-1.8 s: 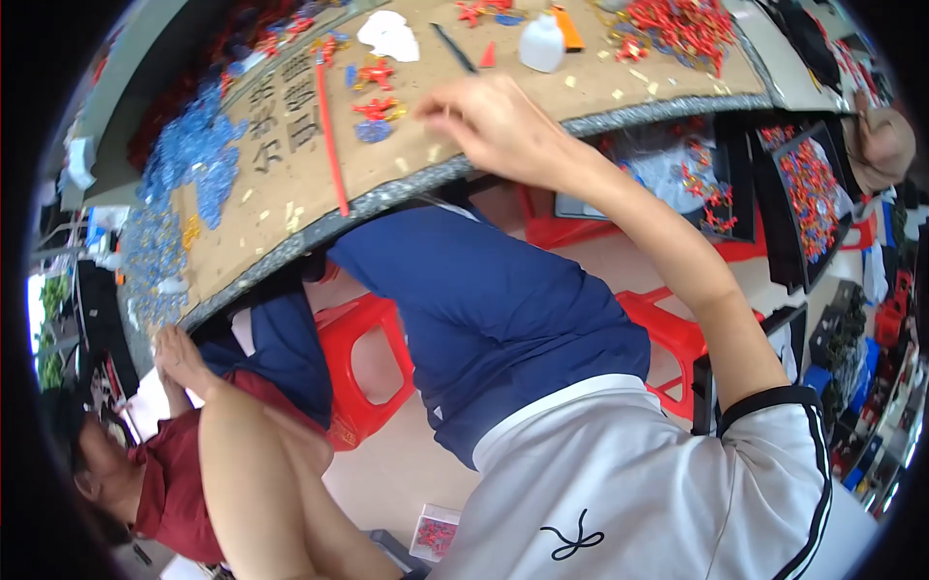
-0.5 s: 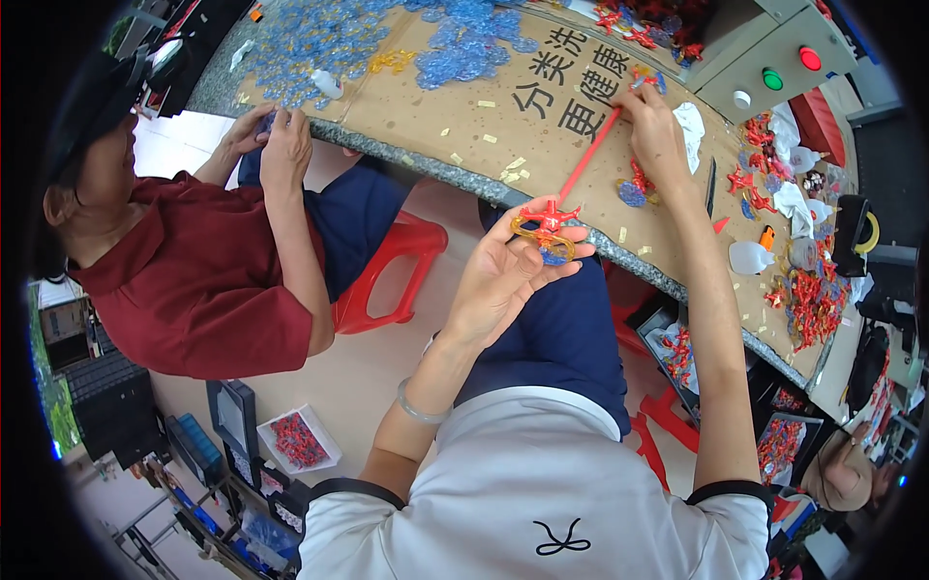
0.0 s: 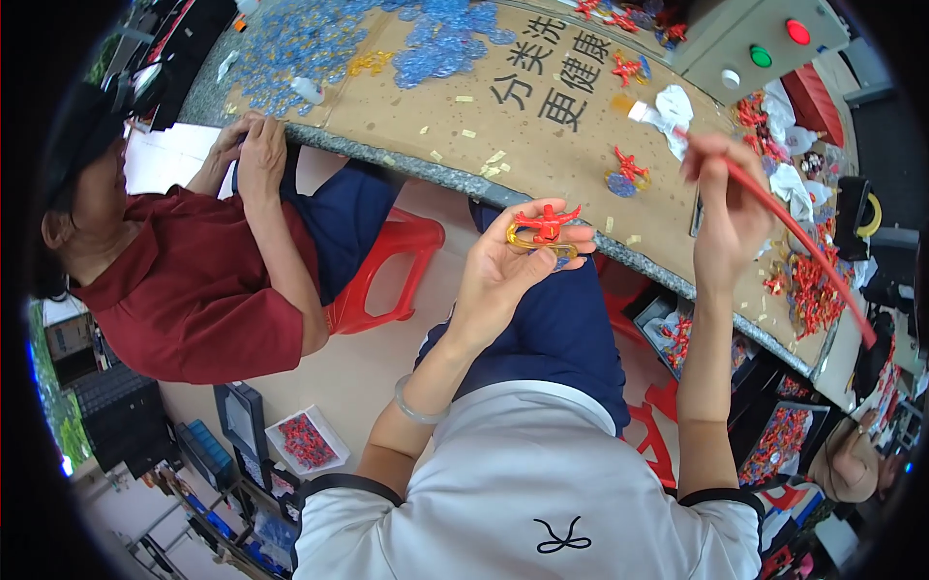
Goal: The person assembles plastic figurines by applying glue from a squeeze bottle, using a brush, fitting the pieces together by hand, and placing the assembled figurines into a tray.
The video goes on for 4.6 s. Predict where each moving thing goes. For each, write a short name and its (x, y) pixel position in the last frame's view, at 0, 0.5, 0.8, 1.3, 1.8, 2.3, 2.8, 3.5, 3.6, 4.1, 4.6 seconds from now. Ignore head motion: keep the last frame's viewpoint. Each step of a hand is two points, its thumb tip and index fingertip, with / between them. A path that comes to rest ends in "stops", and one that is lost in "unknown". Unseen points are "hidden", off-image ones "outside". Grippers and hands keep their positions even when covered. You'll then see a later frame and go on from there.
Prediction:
red figurine with blue and yellow base: (546, 233) (616, 258) (620, 268) (617, 275) (622, 280) (632, 283) (629, 286) (630, 290) (630, 290) (635, 291) (630, 272)
red-handled paintbrush: (755, 191) (755, 321) (760, 342) (756, 319) (767, 319) (704, 312) (708, 312) (710, 310) (710, 309) (716, 300) (718, 322)
left hand: (556, 249)/(561, 202) (620, 274)/(627, 239) (619, 284)/(627, 252) (618, 293)/(628, 261) (624, 298)/(637, 268) (629, 297)/(639, 262) (630, 300)/(634, 264) (630, 286)/(646, 272) (630, 286)/(646, 272) (614, 274)/(647, 265) (640, 310)/(621, 232)
right hand: (707, 155)/(699, 145) (709, 301)/(710, 299) (694, 307)/(699, 301) (694, 294)/(694, 292) (700, 301)/(696, 300) (657, 288)/(665, 271) (659, 289)/(670, 282) (654, 281)/(672, 280) (655, 282)/(673, 280) (665, 280)/(685, 284) (671, 277)/(690, 281)

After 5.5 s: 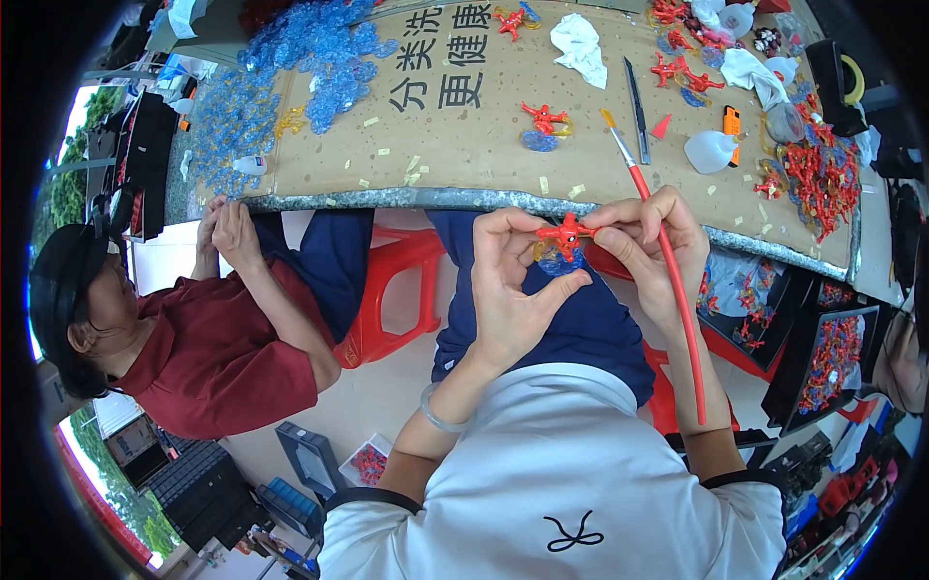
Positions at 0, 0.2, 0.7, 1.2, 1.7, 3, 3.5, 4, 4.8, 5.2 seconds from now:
red figurine with blue and yellow base: (563, 244) (574, 247) (571, 255) (575, 262) (556, 250) (546, 201) (541, 207) stops
red-handled paintbrush: (668, 255) (670, 250) (659, 250) (661, 245) (643, 158) (579, 103) stops
white glue squeeze bottle: (710, 151) (710, 151) (710, 151) (710, 151) (710, 151) (650, 247) (616, 267) stops
left hand: (593, 281)/(533, 217) (554, 259)/(547, 205) (532, 243)/(574, 233) (542, 281)/(569, 235) (518, 273)/(554, 220) (525, 225)/(536, 180) (511, 230)/(531, 188) stops
right hand: (603, 229)/(642, 235) (611, 226)/(650, 235) (612, 227)/(638, 240) (607, 228)/(642, 239) (619, 161)/(603, 167) (626, 255)/(661, 207) (594, 279)/(625, 235) (594, 275)/(621, 232) stops

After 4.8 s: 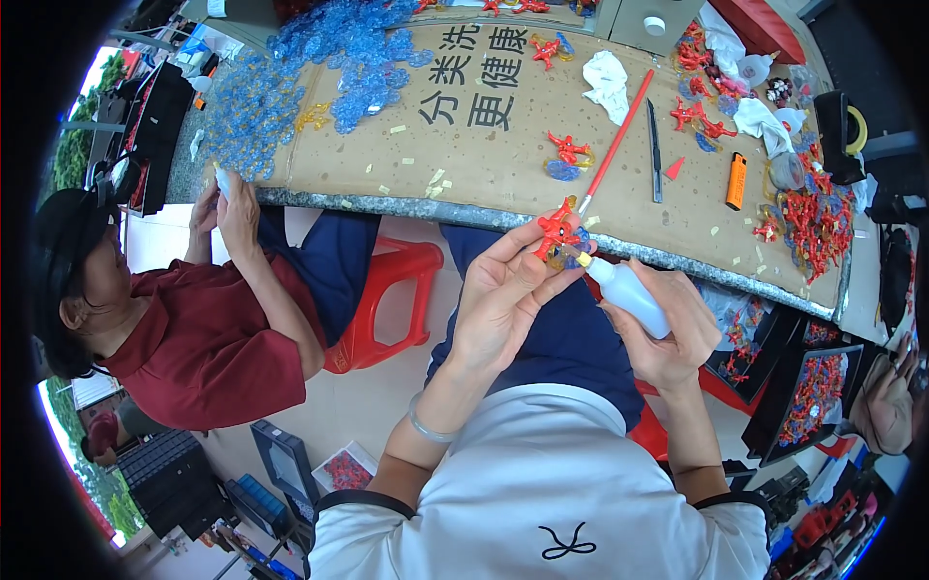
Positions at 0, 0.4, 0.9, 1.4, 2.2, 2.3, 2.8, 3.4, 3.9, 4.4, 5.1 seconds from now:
red figurine with blue and yellow base: (562, 235) (562, 235) (560, 242) (554, 243) (549, 241) (547, 244) (542, 246) (544, 238) (572, 276) (576, 281) (564, 273)
white glue squeeze bottle: (627, 293) (628, 293) (629, 300) (639, 298) (656, 294) (685, 269) (713, 204) stops
left hand: (537, 252)/(555, 218) (537, 252)/(555, 219) (548, 269)/(554, 212) (543, 276)/(545, 215) (532, 263)/(540, 212) (527, 261)/(544, 219) (517, 260)/(541, 218) (535, 274)/(529, 216) (540, 261)/(569, 234) (525, 250)/(534, 232) (539, 264)/(532, 254)

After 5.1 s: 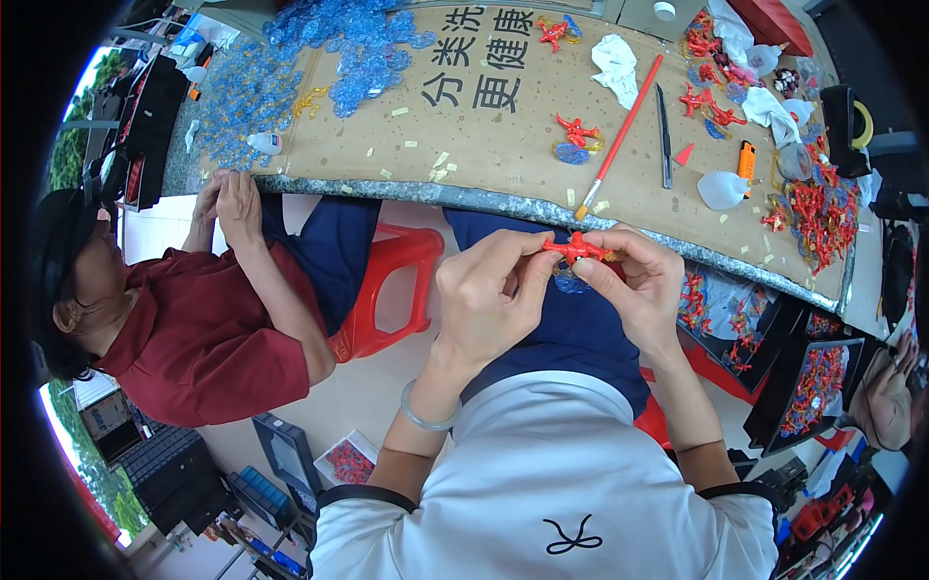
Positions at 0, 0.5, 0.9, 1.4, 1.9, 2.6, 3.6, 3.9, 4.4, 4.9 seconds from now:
left hand: (550, 250)/(543, 239) (550, 247)/(541, 247) (553, 241)/(543, 238) (552, 240)/(543, 233) (554, 242)/(545, 235) (552, 254)/(545, 247) (552, 257)/(553, 237) (555, 257)/(554, 239) (556, 253)/(554, 237) (574, 261)/(562, 239)
right hand: (579, 268)/(582, 242) (578, 271)/(582, 244) (582, 265)/(583, 241) (580, 263)/(583, 236) (590, 256)/(577, 245) (600, 250)/(581, 253) (588, 273)/(587, 250) (588, 274)/(586, 250) (588, 274)/(588, 248) (599, 276)/(592, 248)

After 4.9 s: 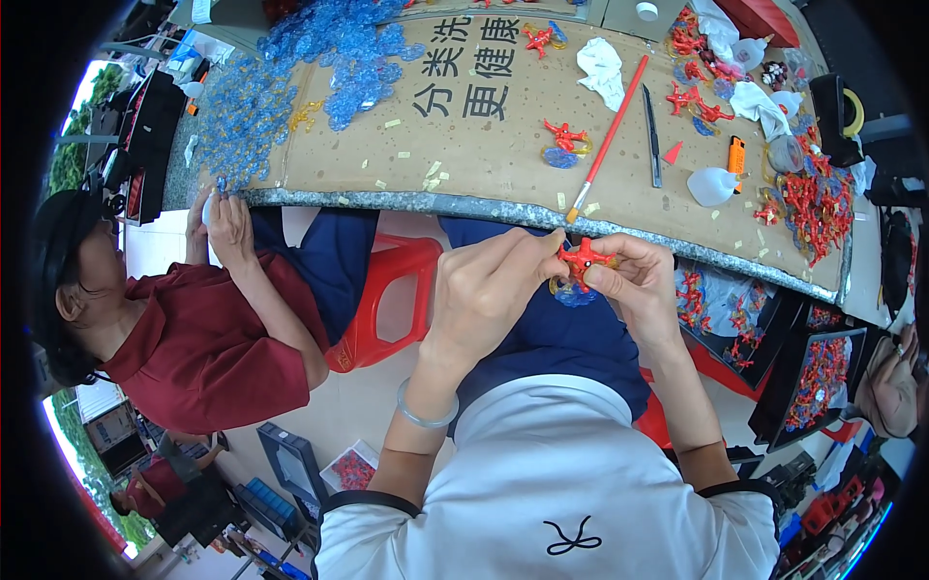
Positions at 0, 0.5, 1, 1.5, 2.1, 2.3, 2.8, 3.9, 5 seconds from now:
red figurine with blue and yellow base: (581, 270) (591, 267) (660, 301) (799, 385) hidden hidden hidden hidden hidden
red figurine with blue and yellow base: hidden hidden hidden hidden hidden (727, 343) (634, 274) (466, 210) (439, 216)
left hand: (563, 262)/(551, 241) (547, 260)/(539, 225) (497, 240)/(520, 223) (531, 236)/(555, 222) (580, 277)/(585, 249) (596, 278)/(602, 247) (641, 312)/(650, 244) (467, 210)/(465, 184) (445, 216)/(439, 190)
right hand: (589, 276)/(582, 249) (607, 261)/(588, 249) (677, 306)/(666, 295) (804, 386)/(801, 383) (734, 325)/(740, 331) (734, 336)/(739, 341) (648, 266)/(643, 249) (576, 150)/(575, 140) outside

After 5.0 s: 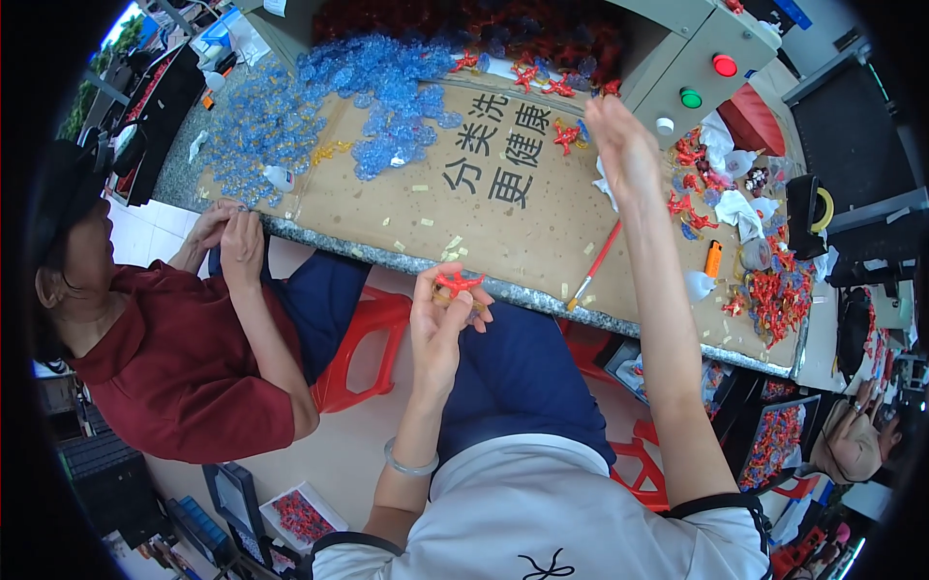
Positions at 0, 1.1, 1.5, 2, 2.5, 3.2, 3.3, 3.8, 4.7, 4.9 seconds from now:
red-handled paintbrush: (601, 255) (660, 281) (694, 292) (682, 319) (693, 315) (710, 302) (710, 299) (719, 276) (589, 263) (679, 291)
red figurine with blue and yellow base: (459, 290) (526, 295) (532, 299) (531, 301) (537, 304) (551, 311) (548, 310) (549, 312) (552, 304) (554, 299)
left hand: (465, 292)/(461, 266) (525, 307)/(530, 291) (531, 313)/(530, 296) (530, 316)/(528, 303) (533, 320)/(532, 306) (546, 323)/(549, 308) (547, 322)/(550, 308) (534, 323)/(549, 312) (530, 307)/(549, 285) (542, 315)/(553, 286)
right hand: (609, 104)/(607, 91) (663, 256)/(679, 222) (720, 275)/(712, 256) (665, 312)/(677, 297) (670, 309)/(680, 302) (686, 305)/(690, 287) (691, 296)/(694, 279) (709, 269)/(706, 250) (571, 295)/(570, 288) (657, 269)/(641, 276)

